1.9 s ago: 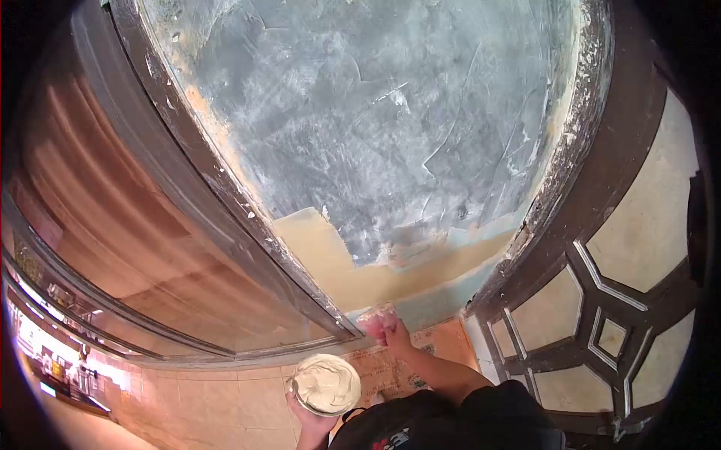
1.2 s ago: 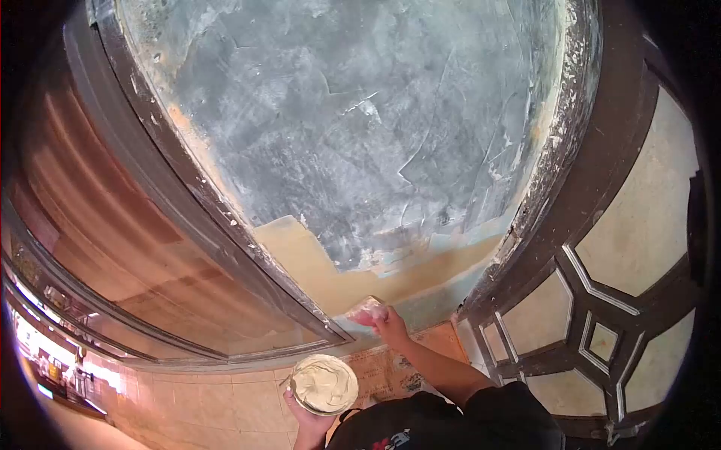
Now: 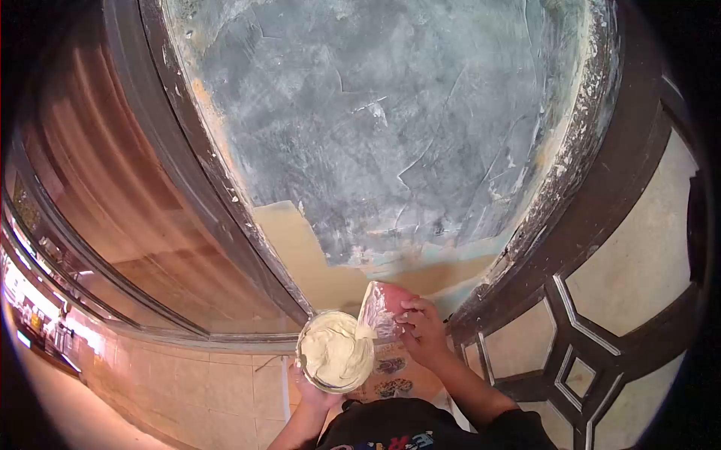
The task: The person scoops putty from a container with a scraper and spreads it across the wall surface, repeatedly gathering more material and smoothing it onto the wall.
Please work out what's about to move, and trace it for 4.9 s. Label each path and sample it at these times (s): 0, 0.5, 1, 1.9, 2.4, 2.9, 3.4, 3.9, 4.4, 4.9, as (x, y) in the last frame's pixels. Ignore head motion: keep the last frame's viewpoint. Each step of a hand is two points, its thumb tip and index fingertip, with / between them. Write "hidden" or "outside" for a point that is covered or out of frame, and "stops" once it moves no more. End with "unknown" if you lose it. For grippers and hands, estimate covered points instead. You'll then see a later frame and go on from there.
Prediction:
round container of cream putty: (336, 352) (371, 353) (376, 361) (316, 376) (303, 371) (301, 363) stops
pink plastic scraper: (382, 308) (399, 302) (392, 314) (359, 316) (350, 307) (350, 303) (353, 297) (355, 295) (350, 294) (344, 290)
left hand: (293, 359)/(326, 331) (334, 363)/(362, 333) (344, 366)/(371, 341) (282, 373)/(311, 355) (268, 367)/(297, 351) (265, 358)/(295, 344) stops
right hand: (401, 329)/(403, 319) (409, 331)/(408, 323) (403, 339)/(400, 332) (370, 318)/(368, 318) (362, 309)/(360, 310) (362, 306)/(361, 305) (366, 300)/(365, 299) (368, 297)/(367, 297) (362, 298)/(361, 297) (358, 297)/(357, 298)

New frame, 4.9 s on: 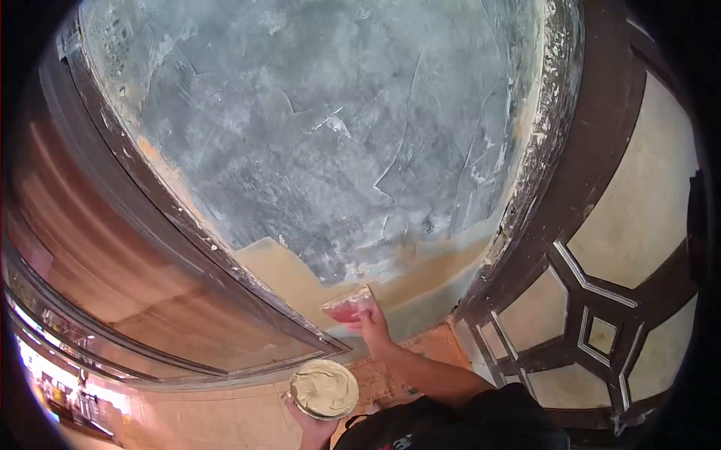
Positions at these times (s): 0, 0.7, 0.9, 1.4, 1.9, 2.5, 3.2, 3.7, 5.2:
round container of cream putty: (324, 389) (320, 388) (322, 388) (327, 385) (332, 384) (339, 382) (300, 398) (294, 395) (316, 400)
pink plastic scraper: (347, 306) (356, 325) (344, 329) (383, 319) (424, 299) (387, 339) (328, 312) (314, 316) (368, 326)
right hand: (362, 311)/(362, 311) (362, 328)/(366, 326) (354, 334)/(357, 330) (395, 319)/(402, 317) (434, 300)/(441, 298) (395, 340)/(395, 342) (337, 316)/(336, 312) (327, 323)/(327, 317) (378, 329)/(380, 329)

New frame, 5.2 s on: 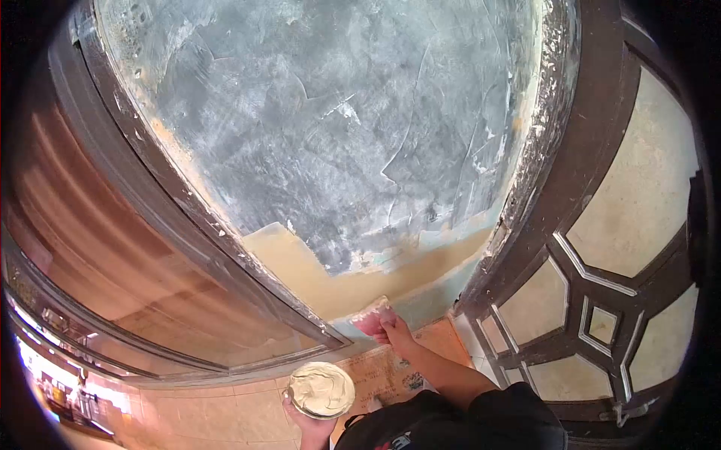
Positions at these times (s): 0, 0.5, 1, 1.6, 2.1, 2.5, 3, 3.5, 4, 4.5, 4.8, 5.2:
round container of cream putty: (321, 390) (321, 388) (321, 390) (322, 392) (326, 388) (331, 387) (342, 379) (352, 369) (343, 371) (328, 382) (322, 381) (315, 387)
pink plastic scraper: (372, 317) (357, 312) (360, 316) (376, 318) (372, 296) (362, 302) (377, 309) (415, 296) (375, 319) (356, 316) (355, 303) (321, 303)
left hand: (284, 396)/(308, 373) (288, 398)/(307, 373) (282, 395)/(307, 374) (286, 398)/(309, 376) (287, 393)/(313, 371) (294, 394)/(317, 371) (306, 385)/(327, 363) (315, 375)/(340, 352) (310, 384)/(322, 359) (309, 392)/(306, 369) (292, 391)/(308, 368) (277, 390)/(302, 369)
right hand: (382, 320)/(383, 320) (368, 317)/(366, 318) (365, 320)/(363, 319) (380, 320)/(379, 321) (381, 297)/(381, 294) (376, 303)/(373, 301) (388, 310)/(391, 309) (427, 296)/(431, 294) (385, 317)/(382, 319) (369, 321)/(368, 316) (366, 304)/(365, 300) (331, 306)/(333, 303)

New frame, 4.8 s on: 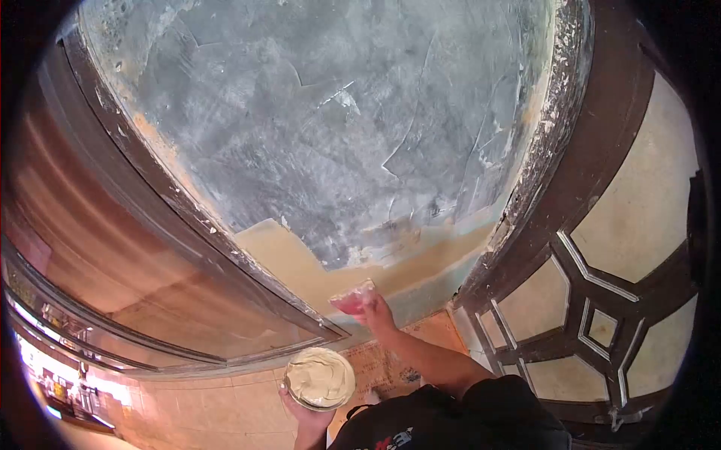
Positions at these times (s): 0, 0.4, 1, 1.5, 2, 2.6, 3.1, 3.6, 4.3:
round container of cream putty: (319, 379) (311, 385) (298, 383) (313, 378) (327, 374) (365, 363) (387, 361) (393, 355) (395, 341)
pink plastic scraper: (353, 298) (317, 299) (309, 294) (333, 302) (372, 312) (398, 296) (438, 283) (447, 298) (434, 297)
left hand: (288, 390)/(304, 365) (273, 388)/(299, 367) (277, 391)/(286, 366) unknown
right hand: (364, 299)/(364, 295) (328, 303)/(330, 298) (321, 302)/(321, 292) (346, 305)/(349, 297) (383, 314)/(385, 310) (415, 294)/(416, 292) (445, 285)/(450, 282) (461, 294)/(459, 295) (440, 304)/(432, 278)

